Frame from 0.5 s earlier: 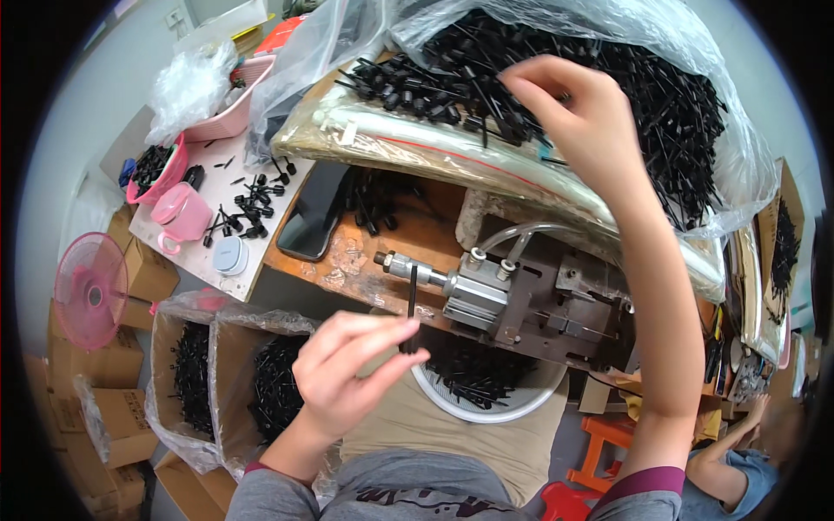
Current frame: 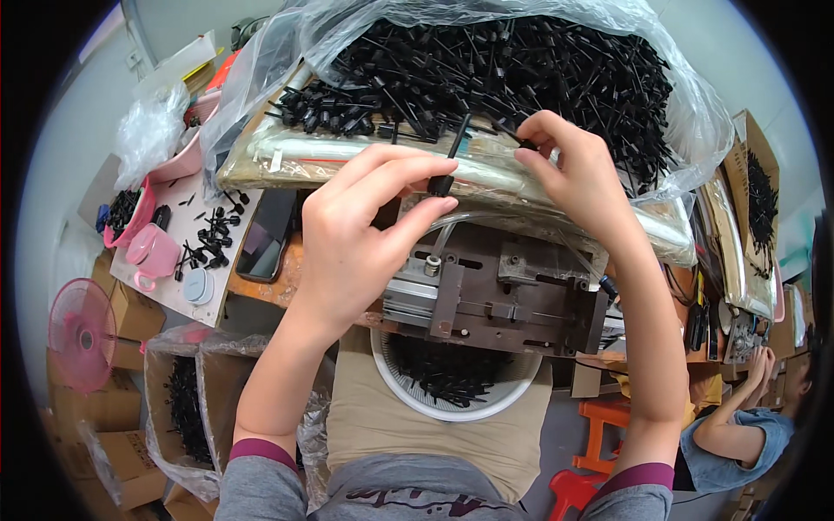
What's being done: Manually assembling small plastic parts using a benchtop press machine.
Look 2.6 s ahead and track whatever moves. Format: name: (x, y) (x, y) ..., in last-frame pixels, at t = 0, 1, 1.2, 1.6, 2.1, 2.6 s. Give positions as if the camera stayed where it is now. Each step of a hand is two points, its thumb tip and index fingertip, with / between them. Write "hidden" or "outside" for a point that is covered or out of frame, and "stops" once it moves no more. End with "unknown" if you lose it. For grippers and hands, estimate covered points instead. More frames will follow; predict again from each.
black plastic stem with cap: (517, 137) (578, 178) (588, 178) (591, 212) (591, 272) (574, 312)
left hand: (443, 202)/(448, 162) outside outside/(606, 465) outside/(502, 483) (531, 509)/outside outside/(499, 519)
right hand: (522, 157)/(526, 140) (590, 183)/(594, 177) (595, 180)/(601, 176) (624, 191)/(625, 173) (584, 297)/(585, 257) (562, 341)/(567, 306)

